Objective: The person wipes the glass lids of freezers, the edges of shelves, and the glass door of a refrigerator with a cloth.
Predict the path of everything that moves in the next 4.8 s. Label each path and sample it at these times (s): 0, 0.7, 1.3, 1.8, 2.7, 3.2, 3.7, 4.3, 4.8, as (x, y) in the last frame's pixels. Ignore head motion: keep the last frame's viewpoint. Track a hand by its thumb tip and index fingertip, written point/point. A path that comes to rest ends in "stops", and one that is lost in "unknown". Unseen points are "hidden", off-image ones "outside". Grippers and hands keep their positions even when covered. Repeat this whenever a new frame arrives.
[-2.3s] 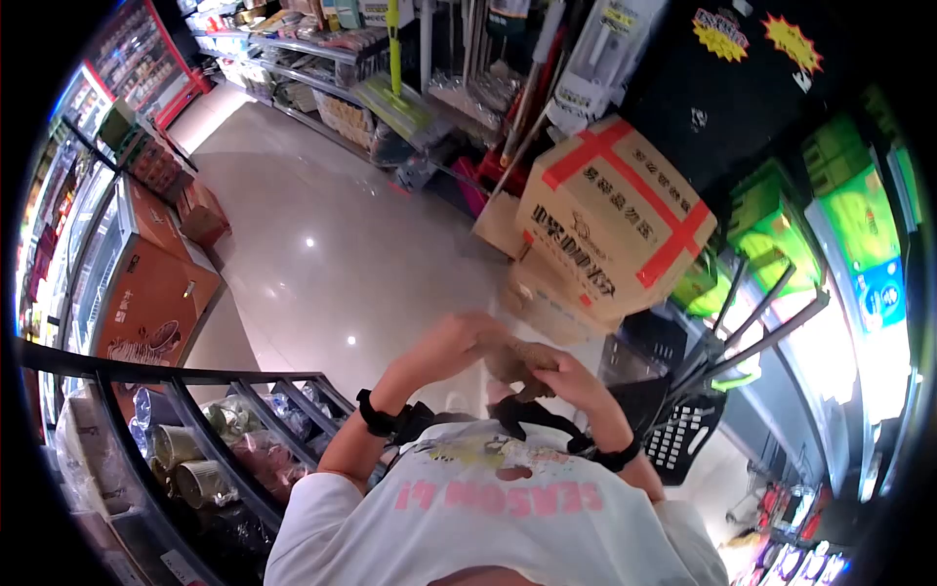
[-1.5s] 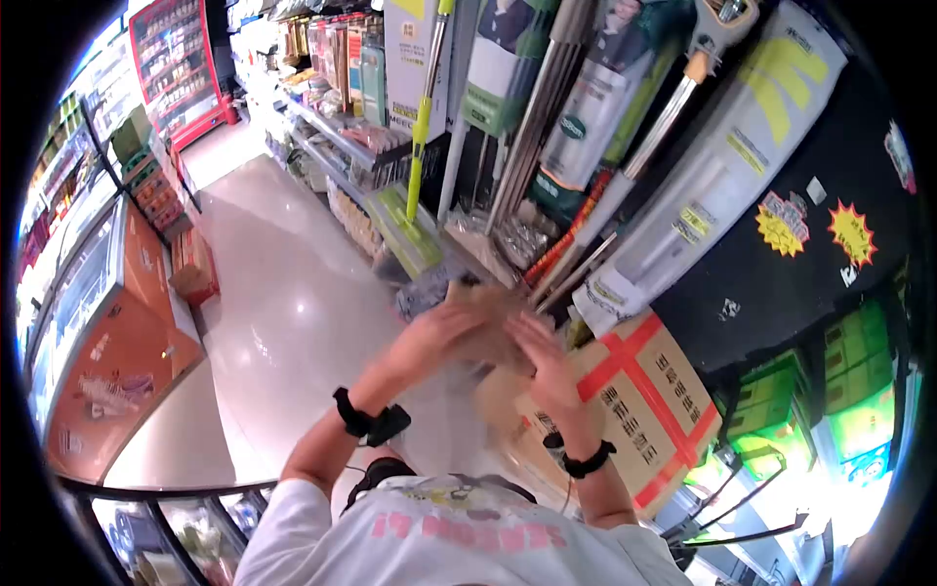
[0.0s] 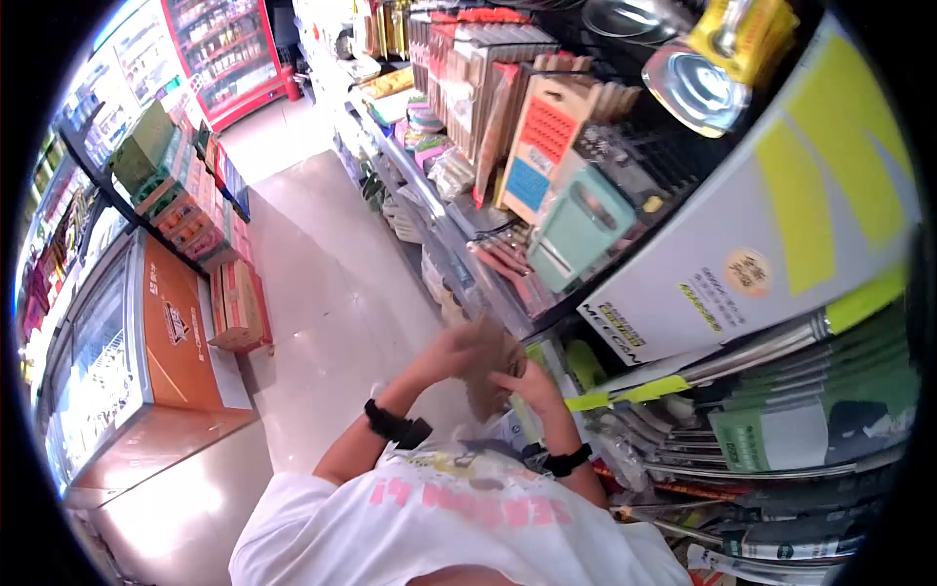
brown cloth: (490, 366) (440, 239) (443, 222) (417, 186) (294, 176) (247, 199) (198, 175) (133, 136) (159, 134)
left hand: (482, 343)/(486, 332) (420, 228)/(436, 217) (415, 226)/(430, 218) (394, 181)/(407, 176) (282, 179)/(287, 172) (234, 205)/(235, 204) (184, 184)/(183, 179) (135, 146)/(130, 137) (156, 137)/(153, 134)
right hand: (491, 372)/(491, 350) (443, 260)/(459, 243) (434, 242)/(440, 225) (409, 206)/(415, 193) (302, 174)/(293, 174) (253, 195)/(251, 197) (205, 179)/(200, 174) (143, 135)/(134, 132) (166, 147)/(160, 144)

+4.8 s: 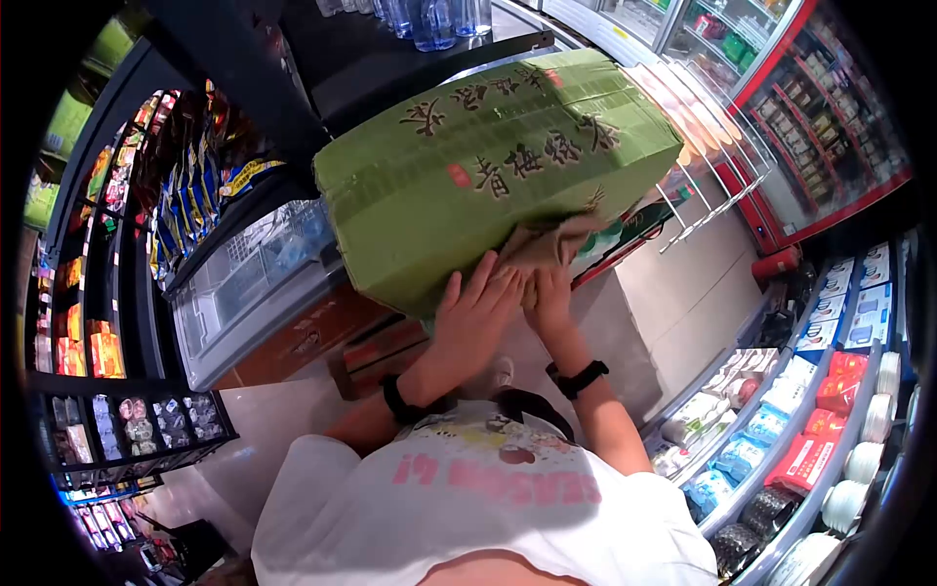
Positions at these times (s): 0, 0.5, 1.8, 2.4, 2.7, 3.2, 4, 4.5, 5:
brown cloth: (545, 249) (456, 267) (280, 206) (212, 260) (275, 198) (219, 286) (213, 362) (211, 360) (164, 323)
left hand: (494, 297)/(509, 266) (412, 317)/(415, 298) (261, 237)/(261, 219) (217, 294)/(210, 278) (265, 235)/(259, 215) (219, 320)/(213, 304) (210, 379)/(198, 363) (207, 377)/(203, 361) (162, 340)/(156, 328)
right hand: (527, 275)/(529, 250) (444, 299)/(442, 266) (279, 230)/(280, 193) (226, 286)/(210, 270) (283, 228)/(273, 197) (245, 302)/(222, 283) (235, 356)/(215, 341) (224, 374)/(210, 355) (181, 343)/(168, 324)

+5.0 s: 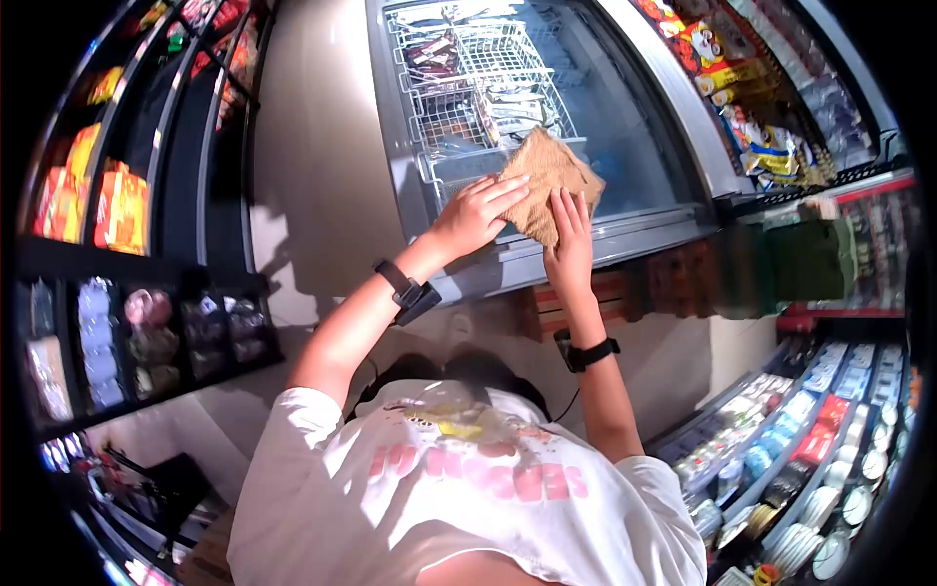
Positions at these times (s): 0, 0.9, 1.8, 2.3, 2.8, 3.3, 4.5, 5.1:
brown cloth: (549, 183) (422, 190) (552, 143) (497, 184) (622, 194) (504, 191) (440, 73) (519, 66)
left hand: (498, 207)/(527, 183) (376, 188)/(404, 176) (520, 145)/(544, 138) (484, 177)/(511, 177) (606, 198)/(633, 194) (476, 181)/(507, 181) (423, 71)/(447, 64) (508, 62)/(527, 60)
right hand: (553, 232)/(553, 190) (394, 220)/(425, 197) (529, 144)/(556, 146) (487, 181)/(509, 192) (610, 191)/(633, 196) (476, 182)/(507, 192) (421, 74)/(448, 74) (509, 61)/(530, 64)

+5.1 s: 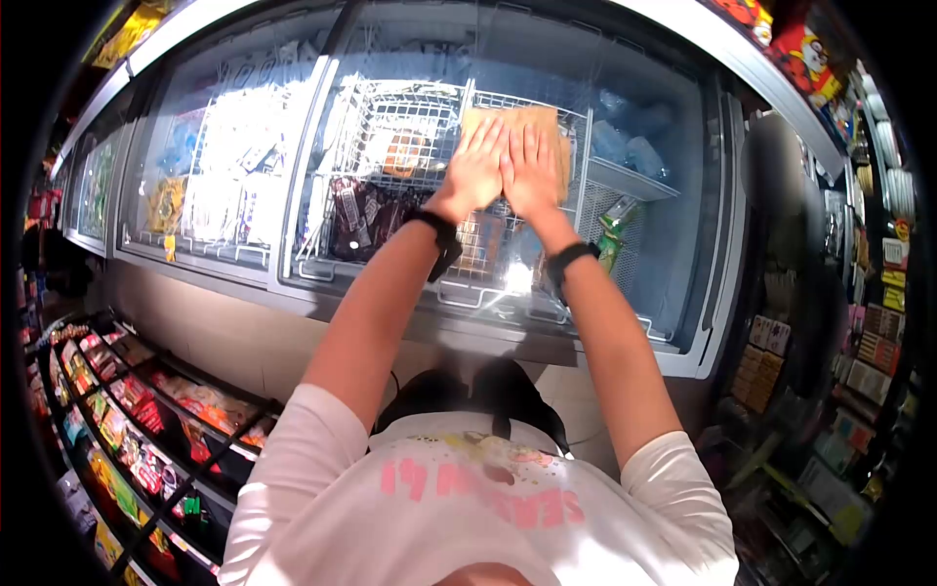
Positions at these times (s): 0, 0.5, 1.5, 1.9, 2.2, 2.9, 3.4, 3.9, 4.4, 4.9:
brown cloth: (515, 144) (626, 260) (553, 96) (627, 171) (547, 172) (302, 224) (308, 229) (305, 200) (238, 220) (202, 217)
left hand: (503, 154)/(505, 125) (608, 281)/(623, 254) (553, 110)/(548, 79) (615, 193)/(623, 159) (532, 196)/(537, 159) (291, 246)/(293, 213) (298, 258)/(300, 220) (293, 221)/(299, 184) (232, 232)/(239, 205) (204, 231)/(205, 208)
right hand: (502, 152)/(514, 125) (611, 278)/(628, 257) (547, 97)/(555, 85) (618, 182)/(632, 165) (535, 185)/(554, 161) (294, 242)/(311, 211) (291, 258)/(313, 223) (292, 219)/(311, 187) (224, 233)/(235, 209) (198, 229)/(199, 207)

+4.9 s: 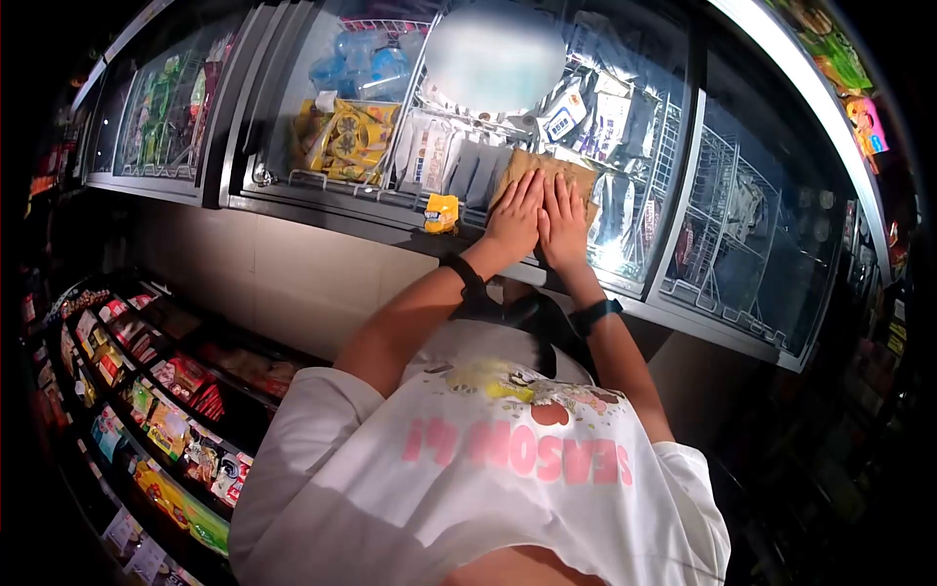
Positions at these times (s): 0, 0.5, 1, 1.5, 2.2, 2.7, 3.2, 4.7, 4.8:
brown cloth: (546, 192) (608, 110) (595, 149) (579, 216) (587, 144) (554, 136) (367, 137) (412, 138) (414, 136)
left hand: (538, 210)/(541, 178) (607, 122)/(611, 95) (592, 171)/(595, 135) (567, 243)/(574, 204) (577, 165)/(579, 127) (533, 155)/(542, 121) (355, 165)/(354, 130) (396, 170)/(401, 133) (400, 169)/(404, 134)
right hand: (541, 207)/(548, 177) (607, 118)/(614, 95) (587, 160)/(598, 132) (568, 239)/(579, 205) (577, 157)/(587, 127) (543, 154)/(555, 125) (364, 160)/(371, 127) (411, 173)/(419, 141) (411, 173)/(420, 141)

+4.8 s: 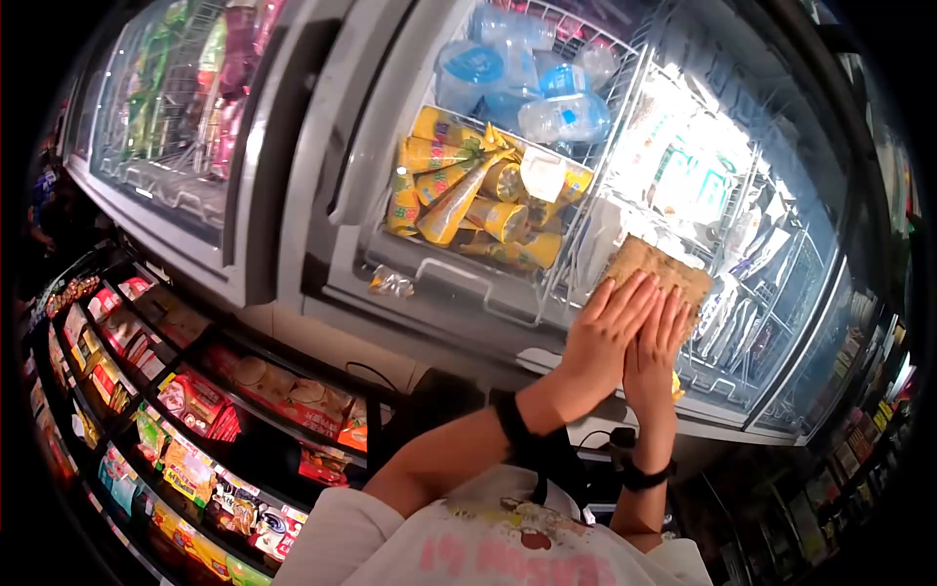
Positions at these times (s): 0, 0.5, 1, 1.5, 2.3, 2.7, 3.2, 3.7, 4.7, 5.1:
brown cloth: (657, 284) (646, 161) (627, 264) (617, 263) (294, 251) (212, 195) (257, 38) (202, 120) (212, 80) (179, 81)
left hand: (637, 333)/(655, 285) (637, 219)/(646, 169) (603, 310)/(616, 262) (584, 310)/(612, 267) (291, 315)/(302, 283) (207, 254)/(201, 203) (230, 91)/(251, 39) (183, 171)/(197, 126) (189, 138)/(207, 88) (167, 143)/(181, 96)
right hand: (638, 331)/(659, 290) (645, 209)/(652, 159) (610, 306)/(631, 266) (595, 306)/(617, 262) (312, 306)/(314, 255) (214, 240)/(214, 190) (253, 70)/(273, 26) (195, 159)/(204, 103) (207, 128)/(215, 72) (172, 134)/(179, 80)

